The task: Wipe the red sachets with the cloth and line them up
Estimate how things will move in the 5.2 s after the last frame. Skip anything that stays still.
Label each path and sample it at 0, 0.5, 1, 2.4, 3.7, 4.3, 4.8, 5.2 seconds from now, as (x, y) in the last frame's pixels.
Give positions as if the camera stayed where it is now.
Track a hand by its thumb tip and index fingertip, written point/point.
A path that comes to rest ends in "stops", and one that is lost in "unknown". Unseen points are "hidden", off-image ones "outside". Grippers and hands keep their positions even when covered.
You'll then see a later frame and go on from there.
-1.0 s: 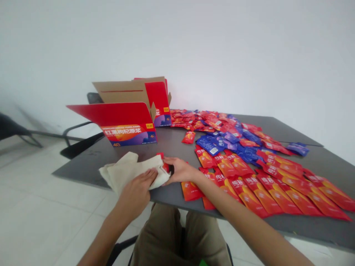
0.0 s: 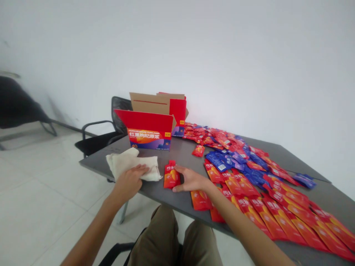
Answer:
white cloth: (132, 163) (132, 163) (130, 163) (153, 168) (151, 170) (153, 164) stops
red sachet: (171, 176) (173, 167) hidden (173, 185) (179, 172) (174, 181) stops
left hand: (137, 179)/(150, 168) (138, 181)/(151, 169) (138, 182)/(151, 169) (165, 182)/(177, 174) (163, 184)/(175, 174) (165, 179)/(175, 171) stops
right hand: (173, 192)/(173, 166) (166, 180)/(169, 169) unknown

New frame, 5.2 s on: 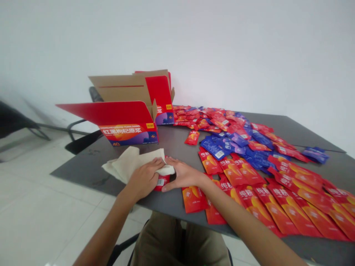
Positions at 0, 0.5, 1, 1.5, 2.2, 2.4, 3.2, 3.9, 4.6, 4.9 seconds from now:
white cloth: (135, 163) (136, 163) (136, 163) (136, 170) (135, 164) (134, 171) (136, 163) (135, 169) (135, 168) (135, 165)
red sachet: (163, 180) (163, 180) (162, 182) (160, 189) (163, 180) (159, 189) (162, 181) (160, 186) (159, 188) (163, 181)
left hand: (154, 176)/(165, 165) (154, 176)/(164, 165) (154, 178)/(165, 166) (153, 184)/(165, 171) (154, 177)/(165, 166) (152, 184)/(164, 170) (153, 178)/(164, 166) (152, 182)/(163, 169) (153, 181)/(164, 168) (154, 177)/(165, 166)

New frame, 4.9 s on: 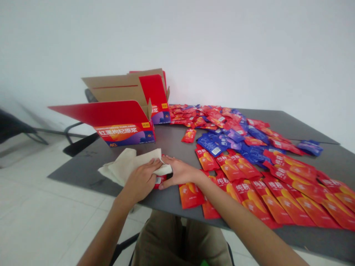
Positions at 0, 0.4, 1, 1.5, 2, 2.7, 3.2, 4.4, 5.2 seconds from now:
white cloth: (132, 165) (132, 165) (131, 168) (129, 174) (128, 174) (130, 165) (130, 168) (130, 165) (130, 169)
red sachet: (160, 179) (159, 179) (157, 186) (164, 168) (164, 167) (159, 179) (157, 183) (160, 178) (158, 183)
left hand: (151, 175)/(162, 164) (151, 177)/(161, 165) (151, 179)/(161, 167) (150, 183)/(161, 169) (149, 183)/(160, 169) (151, 175)/(160, 164) (150, 179)/(160, 166) (150, 177)/(160, 164) (149, 179)/(159, 167)

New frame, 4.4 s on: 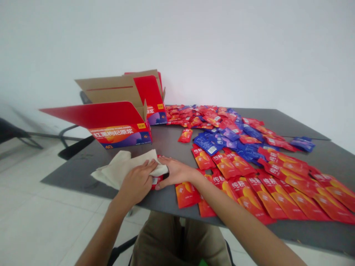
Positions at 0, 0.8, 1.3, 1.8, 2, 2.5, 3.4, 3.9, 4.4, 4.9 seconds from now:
white cloth: (126, 167) (126, 171) (125, 169) (126, 167) (123, 176) (122, 176) (123, 176) (123, 174) (124, 172) (126, 169)
red sachet: (156, 179) (155, 184) (156, 179) (156, 179) (160, 167) (160, 167) (160, 167) (160, 167) (154, 184) (156, 180)

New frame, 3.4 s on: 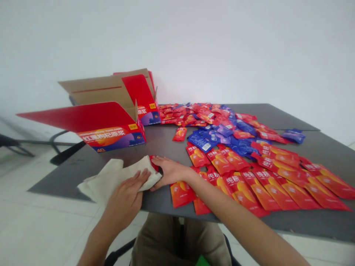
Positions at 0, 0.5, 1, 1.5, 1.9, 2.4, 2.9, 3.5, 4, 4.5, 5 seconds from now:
white cloth: (117, 179) (118, 177) (118, 175) (120, 171) (119, 173) (120, 170) (119, 173) (116, 180) (116, 180) (117, 177) (119, 172)
red sachet: (155, 167) (156, 167) (150, 184) (152, 180) (151, 183) (151, 180) (152, 182) (154, 168) (155, 167) (155, 166) (151, 181)
left hand: (140, 186)/(151, 170) (141, 184)/(151, 169) (142, 181)/(151, 168) (142, 178)/(152, 165) (141, 182)/(152, 168) (142, 179)/(152, 166) (142, 181)/(152, 167) (140, 187)/(151, 171) (140, 187)/(150, 171) (141, 185)/(150, 170) (141, 181)/(151, 167)

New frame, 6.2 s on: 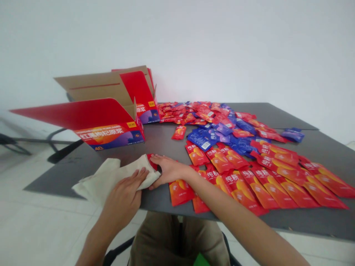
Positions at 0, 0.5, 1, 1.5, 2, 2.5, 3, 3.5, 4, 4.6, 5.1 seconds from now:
white cloth: (113, 179) (114, 176) (116, 172) (117, 170) (115, 173) (116, 174) (113, 178) (112, 179) (115, 174) (117, 170) (117, 171)
red sachet: (154, 166) (155, 164) (150, 181) (150, 179) (149, 182) (146, 186) (153, 166) (152, 165) (147, 184) (149, 180) (147, 185)
left hand: (139, 185)/(149, 169) (139, 182)/(149, 167) (140, 181)/(150, 167) (140, 178)/(150, 164) (139, 181)/(149, 166) (139, 182)/(148, 167) (137, 185)/(148, 169) (138, 184)/(148, 169) (139, 181)/(149, 167) (139, 178)/(149, 164) (138, 180)/(148, 166)

